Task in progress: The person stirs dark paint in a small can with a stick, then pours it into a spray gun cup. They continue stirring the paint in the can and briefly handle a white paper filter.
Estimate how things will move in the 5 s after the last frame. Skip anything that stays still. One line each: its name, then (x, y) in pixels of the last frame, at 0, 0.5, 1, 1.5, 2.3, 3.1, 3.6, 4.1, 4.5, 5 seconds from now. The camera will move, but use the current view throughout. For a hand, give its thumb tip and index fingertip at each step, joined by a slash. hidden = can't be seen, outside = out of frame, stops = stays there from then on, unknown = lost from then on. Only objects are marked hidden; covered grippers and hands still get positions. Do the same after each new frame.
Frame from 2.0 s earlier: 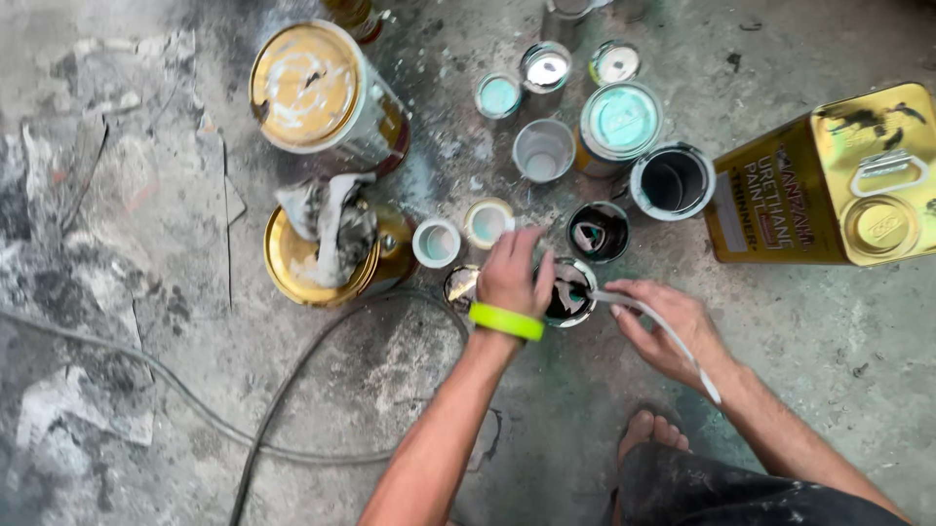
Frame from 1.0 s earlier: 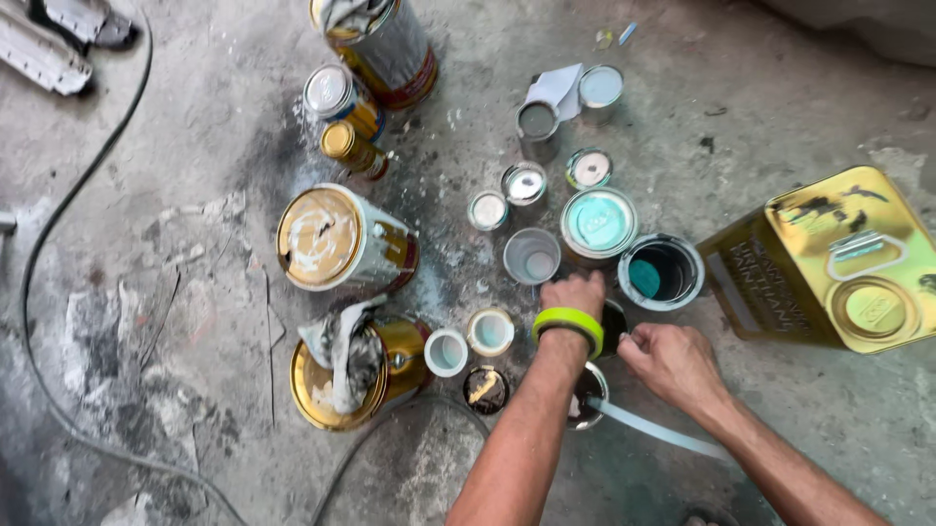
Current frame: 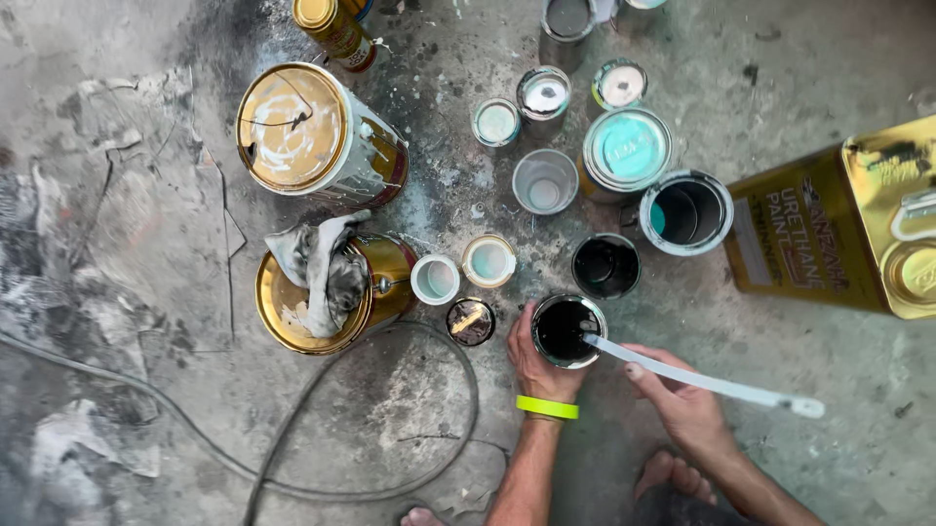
small open can of dark paint: (567, 332) (561, 339) (541, 368) (549, 377) (508, 366) (537, 308) (545, 326) (538, 308) (525, 292) (514, 293)
long white stirring stick: (699, 380) (732, 365) (757, 353) (888, 290) outside (901, 114) outside (780, 168) (821, 128) (751, 138)
left hand: (597, 347)/(528, 305) (599, 352)/(528, 308) (598, 362)/(504, 323) (607, 367)/(496, 320) (606, 356)/(425, 288) (615, 322)/(485, 252) (618, 331)/(491, 267) (588, 292)/(487, 260) (589, 298)/(471, 252) (592, 305)/(460, 254)
right hand: (633, 372)/(625, 348) (625, 372)/(621, 353) (629, 357)/(620, 332) (680, 353)/(669, 322) (672, 302)/(655, 259) (594, 313)/(598, 300) (599, 332)/(612, 308) (685, 201)/(657, 168) (703, 171)/(679, 141) (685, 182)/(664, 181)

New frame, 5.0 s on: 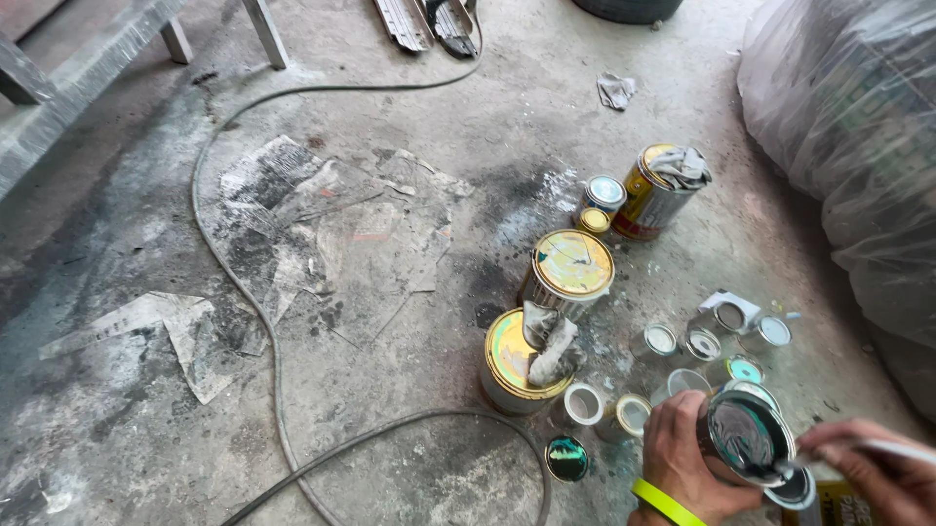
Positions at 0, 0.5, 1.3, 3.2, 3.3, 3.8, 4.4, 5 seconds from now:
small open can of dark paint: (746, 435) (746, 445) (755, 452) (751, 447) (753, 448) (751, 451) (742, 446) (766, 460)
long white stirring stick: (863, 447) (924, 468) outside (829, 432) (930, 491) outside outside outside
left hand: (759, 482)/(698, 400) (767, 484)/(704, 398) (766, 492)/(710, 403) (769, 490)/(710, 411) (766, 492)/(708, 404) (764, 494)/(707, 403) (747, 481)/(700, 399) (772, 501)/(724, 407)
right hand: (823, 447)/(806, 441) (844, 448)/(834, 427) (849, 446)/(833, 426) (810, 457)/(800, 438) (820, 464)/(809, 443) (822, 471)/(809, 449) outside (839, 470)/(808, 438)

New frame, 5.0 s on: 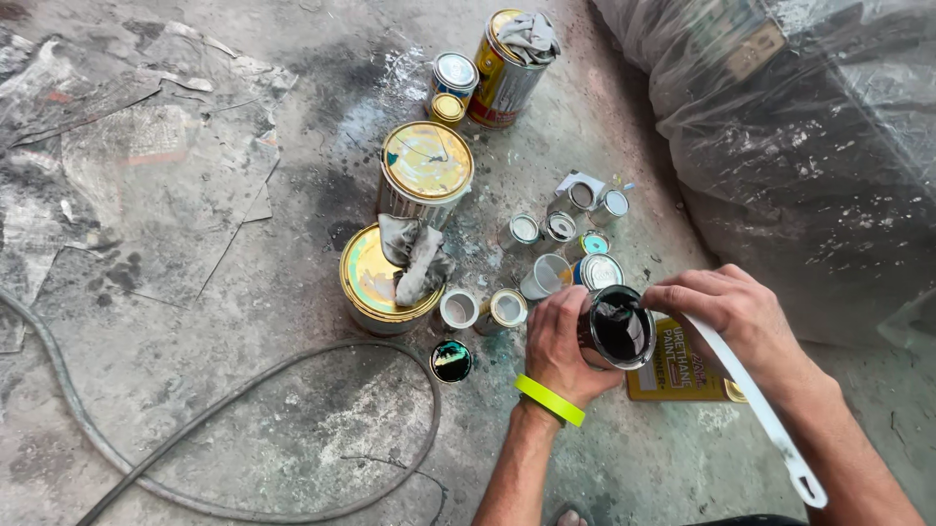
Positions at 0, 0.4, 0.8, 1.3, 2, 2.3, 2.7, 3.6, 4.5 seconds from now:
small open can of dark paint: (616, 327) (599, 317) (605, 318) (598, 306) (615, 315) (611, 315) (606, 314) (585, 308) (605, 310)
long white stirring stick: (736, 373) (769, 312) (712, 340) (703, 307) (725, 292) (738, 295) (699, 315) (781, 301) (798, 321)
left hand: (620, 359)/(582, 288) (605, 350)/(564, 282) (612, 351)/(570, 281) (606, 333)/(560, 274) (623, 342)/(577, 283) (617, 341)/(575, 282) (616, 343)/(572, 276) (594, 339)/(554, 274) (624, 344)/(568, 273)
right hand: (672, 324)/(649, 302) (683, 292)/(676, 273) (656, 316)/(642, 305) (660, 286)/(658, 270) (671, 297)/(658, 284) (674, 285)/(668, 274) (656, 313)/(646, 301) (797, 295)/(795, 289) (685, 290)/(676, 281)

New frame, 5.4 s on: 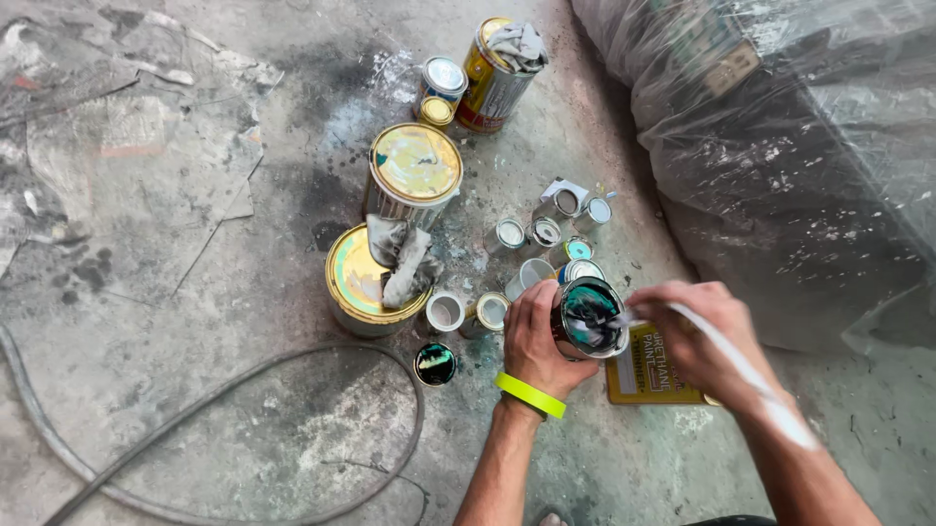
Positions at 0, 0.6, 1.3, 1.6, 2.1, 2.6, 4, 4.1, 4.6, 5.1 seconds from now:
small open can of dark paint: (589, 319) (586, 315) (568, 309) (596, 315) (599, 319) (596, 325) (574, 313) (571, 312) (587, 316) (566, 325)
long white stirring stick: (717, 340) (766, 313) (763, 307) (744, 361) (747, 339) (728, 353) (783, 297) (789, 301) (797, 299) (763, 310)
left hand: (597, 349)/(555, 281) (596, 347)/(551, 279) (574, 335)/(534, 277) (602, 348)/(562, 278) (603, 352)/(565, 280) (601, 354)/(563, 285) (583, 341)/(543, 280) (580, 340)/(540, 280) (592, 344)/(555, 281) (573, 360)/(541, 294)
right hand: (649, 305)/(639, 297) (664, 285)/(653, 275) (814, 318)/(813, 315) (677, 308)/(675, 299) (680, 304)/(671, 291) (678, 313)/(666, 301) (822, 298)/(823, 291) (837, 302)/(835, 301) (806, 295)/(805, 292) (758, 302)/(754, 295)

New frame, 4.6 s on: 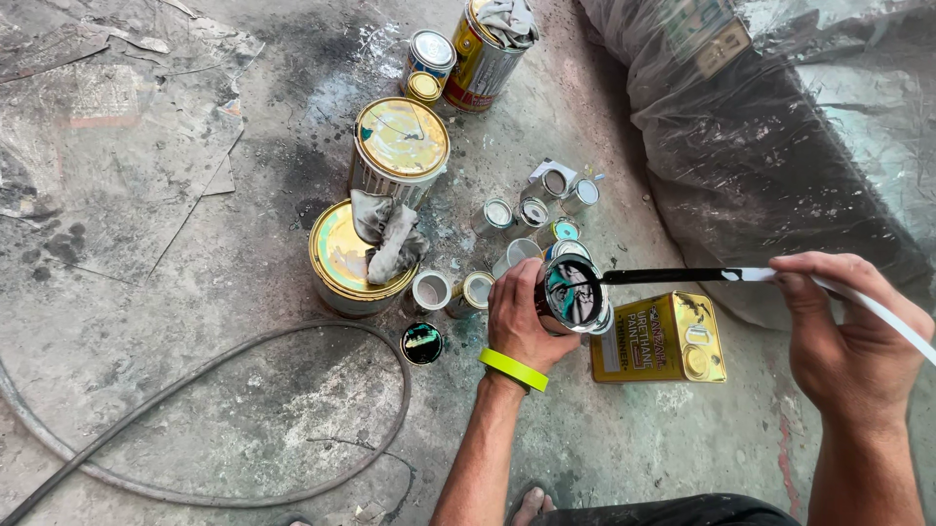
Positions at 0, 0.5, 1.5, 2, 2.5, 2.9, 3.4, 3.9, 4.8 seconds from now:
small open can of dark paint: (570, 294) (550, 303) (531, 335) (539, 333) (544, 331) (541, 333) (535, 338) (539, 341) (536, 332)
long white stirring stick: (775, 275) (743, 288) (608, 354) (619, 362) (622, 366) (635, 371) (663, 387) (664, 395) (674, 408)
left hand: (575, 322)/(539, 258) (556, 338)/(526, 272) (530, 362)/(524, 304) (530, 361)/(535, 303) (533, 360)/(541, 301) (537, 362)/(533, 304) (528, 365)/(527, 308) (527, 368)/(532, 308) (526, 361)/(525, 301)
right hand: (785, 271)/(784, 267) (738, 280)/(735, 273) (598, 348)/(599, 342) (610, 354)/(614, 347) (614, 357)/(617, 352) (622, 363)/(625, 357) (640, 364)/(645, 355) (636, 362)/(641, 352) (643, 377)/(644, 370)

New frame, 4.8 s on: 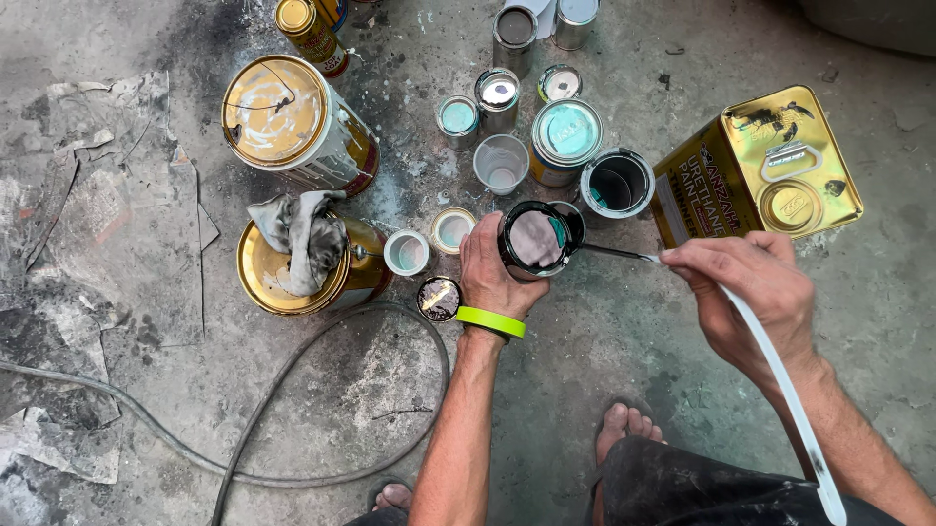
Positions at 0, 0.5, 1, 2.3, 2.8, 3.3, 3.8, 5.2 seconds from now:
small open can of dark paint: (535, 241) (532, 242) (502, 241) (522, 264) (509, 262) (528, 263) (506, 259) (520, 273)
long white stirring stick: (731, 298) (695, 309) (669, 328) (677, 370) (642, 369) (660, 377) (669, 342) (698, 293)
small cup with black paint: (569, 224) (569, 224) (569, 224) (569, 224) (569, 224) (569, 224) (569, 224) (611, 259)
left hand: (541, 276)/(498, 213) (546, 277)/(502, 210) (531, 287)/(479, 212) (556, 298)/(496, 239) (546, 293)/(476, 236) (560, 298)/(502, 235) (534, 304)/(486, 225) (546, 290)/(492, 241)
right hand: (675, 264)/(671, 257) (648, 243)/(638, 242) (632, 277)/(631, 255) (644, 331)/(651, 308) (615, 334)/(620, 307) (630, 336)/(635, 314) (641, 305)/(650, 281) (636, 267)/(651, 261)

